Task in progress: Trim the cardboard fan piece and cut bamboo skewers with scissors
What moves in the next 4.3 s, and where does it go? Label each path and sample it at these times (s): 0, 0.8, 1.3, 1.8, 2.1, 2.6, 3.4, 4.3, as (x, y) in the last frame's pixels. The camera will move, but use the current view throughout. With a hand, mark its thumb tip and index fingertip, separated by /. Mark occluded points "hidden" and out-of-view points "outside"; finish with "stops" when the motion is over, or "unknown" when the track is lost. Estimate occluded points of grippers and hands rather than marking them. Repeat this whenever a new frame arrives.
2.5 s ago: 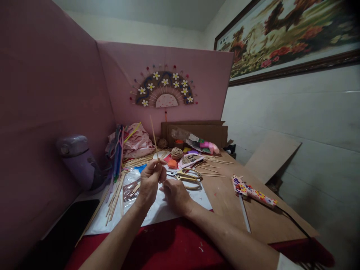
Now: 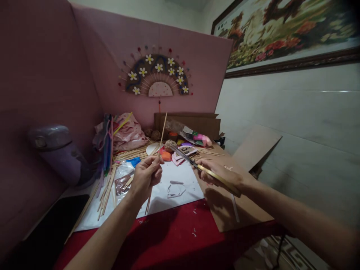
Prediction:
gold-handled scissors: (204, 170) (184, 170) (182, 172) (181, 174) (181, 175) (181, 179) stops
short bamboo stick: hidden hidden hidden hidden hidden (142, 193) (141, 197) (141, 201)
left hand: (161, 158)/(161, 164) (164, 165)/(164, 169) (162, 164)/(163, 170) (163, 163)/(162, 172) (159, 163)/(158, 173) (162, 168)/(158, 171) stops
right hand: (197, 173)/(197, 173) (182, 179)/(181, 174) (179, 181)/(184, 182) (173, 183)/(185, 182) (173, 185)/(182, 184) (175, 190)/(182, 186) (174, 192)/(181, 187) (175, 192)/(184, 189)

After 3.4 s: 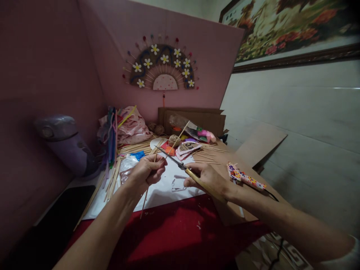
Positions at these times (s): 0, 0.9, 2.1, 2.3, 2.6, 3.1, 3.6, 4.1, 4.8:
gold-handled scissors: (190, 173) (190, 173) (196, 168) (186, 169) (174, 164) (183, 162) stops
long bamboo skewer: (166, 157) (165, 159) (152, 154) (159, 153) (163, 154) (171, 156) (167, 155) (151, 173) (153, 162)
short bamboo stick: (147, 188) (147, 193) (146, 184) (149, 184) (150, 181) (150, 189) (151, 185) (153, 180) (159, 171)
left hand: (169, 163)/(163, 165) (170, 162)/(163, 165) (161, 152)/(156, 157) (165, 153)/(160, 156) (167, 154)/(163, 159) (173, 159)/(169, 166) (168, 156)/(164, 166) (162, 149)/(163, 151) (150, 143)/(154, 154)
right hand: (181, 185)/(187, 181) (181, 185)/(190, 182) (190, 176)/(193, 169) (187, 173)/(186, 168) (176, 168)/(174, 164) (176, 155)/(172, 154) (170, 155)/(172, 156) (192, 141)/(187, 143) (155, 173)/(154, 176)

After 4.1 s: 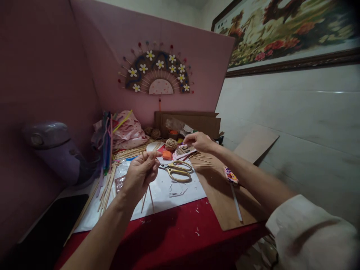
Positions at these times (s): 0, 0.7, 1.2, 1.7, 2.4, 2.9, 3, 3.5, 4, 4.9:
long bamboo skewer: (148, 180) (149, 168) (150, 171) (143, 191) (146, 184) (149, 179) (148, 182) hidden hidden hidden
short bamboo stick: (150, 187) (156, 177) (163, 160) (164, 159) (165, 158) (166, 157) (166, 157) (165, 156) (165, 156) (160, 161)
long bamboo skewer: hidden hidden hidden hidden hidden hidden hidden (146, 165) (148, 161) (153, 141)
left hand: (159, 154)/(160, 157) (146, 149)/(150, 160) (150, 157)/(150, 166) (132, 173)/(128, 176) unknown
right hand: (189, 145)/(184, 147) (152, 179)/(151, 182) (159, 168)/(160, 176) (162, 166)/(162, 174) (163, 165)/(163, 172) (164, 165)/(164, 171) (164, 164)/(164, 171) (164, 164)/(164, 171) (164, 164)/(164, 171) (159, 174)/(158, 178)

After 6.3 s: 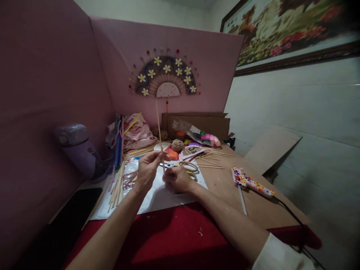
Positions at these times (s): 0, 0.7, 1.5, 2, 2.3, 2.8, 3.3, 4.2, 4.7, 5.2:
gold-handled scissors: (184, 167) (179, 171) (218, 180) (208, 174) (206, 175) (201, 173) (199, 176) (195, 180) (197, 181) (198, 182)
short bamboo stick: (164, 167) (164, 175) (161, 175) hidden hidden hidden hidden hidden hidden hidden
long bamboo skewer: (161, 143) (159, 146) (165, 148) (174, 160) (175, 161) (173, 161) stops
left hand: (166, 154)/(168, 156) (165, 154)/(164, 158) (169, 154)/(167, 161) (174, 162)/(174, 171) (176, 163)/(175, 171) (173, 163)/(172, 172) stops
right hand: (164, 178)/(166, 182) (185, 175)/(182, 170) (208, 187)/(208, 180) (202, 182)/(197, 173) (198, 185)/(194, 174) (195, 184)/(194, 179) (189, 186)/(195, 185) (186, 192)/(191, 187) (187, 192)/(194, 188) (188, 193)/(191, 184)

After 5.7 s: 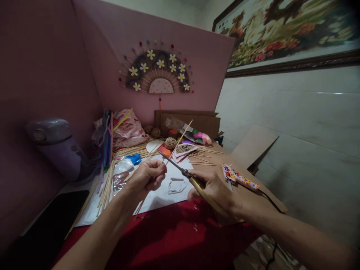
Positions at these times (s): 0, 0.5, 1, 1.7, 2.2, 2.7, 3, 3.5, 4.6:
gold-handled scissors: (194, 183) (193, 184) (190, 182) (183, 181) (177, 178) (189, 175) stops
short bamboo stick: hidden hidden hidden (137, 195) hidden hidden hidden (146, 181) (160, 164)
long bamboo skewer: (166, 164) (165, 164) (163, 161) (152, 156) (159, 157) (168, 163) (167, 164) (154, 164) (155, 157)
left hand: (170, 166)/(163, 171) (168, 165)/(162, 170) (166, 164)/(161, 170) (158, 156)/(152, 162) (161, 157)/(155, 169) (165, 165)/(159, 174) (163, 166)/(159, 175) (166, 160)/(164, 167) (163, 158)/(162, 163)
right hand: (186, 194)/(185, 184) (183, 196)/(184, 183) (181, 193)/(183, 184) (185, 185)/(185, 179) (175, 171)/(179, 171) (173, 160)/(172, 159) (171, 162)/(175, 164) (186, 148)/(185, 150) (162, 172)/(160, 173)

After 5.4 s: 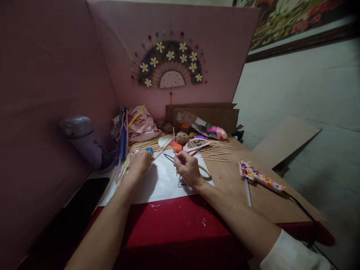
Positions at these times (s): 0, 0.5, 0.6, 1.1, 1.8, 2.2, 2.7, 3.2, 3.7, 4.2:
short bamboo stick: (175, 151) (175, 152) (175, 151) (173, 153) (171, 160) (171, 160) hidden hidden hidden hidden
long bamboo skewer: hidden (156, 155) (157, 154) (164, 131) (166, 133) (169, 132) (170, 133) (170, 134) (170, 137) (173, 137)
left hand: (149, 158)/(149, 160) (148, 160)/(150, 162) (146, 159)/(148, 161) (174, 161)/(170, 160) (174, 166)/(171, 164) (175, 152)/(174, 151) (175, 150)/(174, 151) (176, 148)/(177, 153) (175, 149)/(177, 156) (177, 150)/(177, 157)
right hand: (175, 158)/(176, 162) (175, 158)/(176, 162) (175, 158)/(176, 162) (172, 161)/(173, 163) (170, 168)/(170, 169) (172, 169)/(172, 171) (171, 169)/(172, 173) (171, 170)/(173, 172) (172, 173)/(172, 176) (173, 173)/(174, 177)

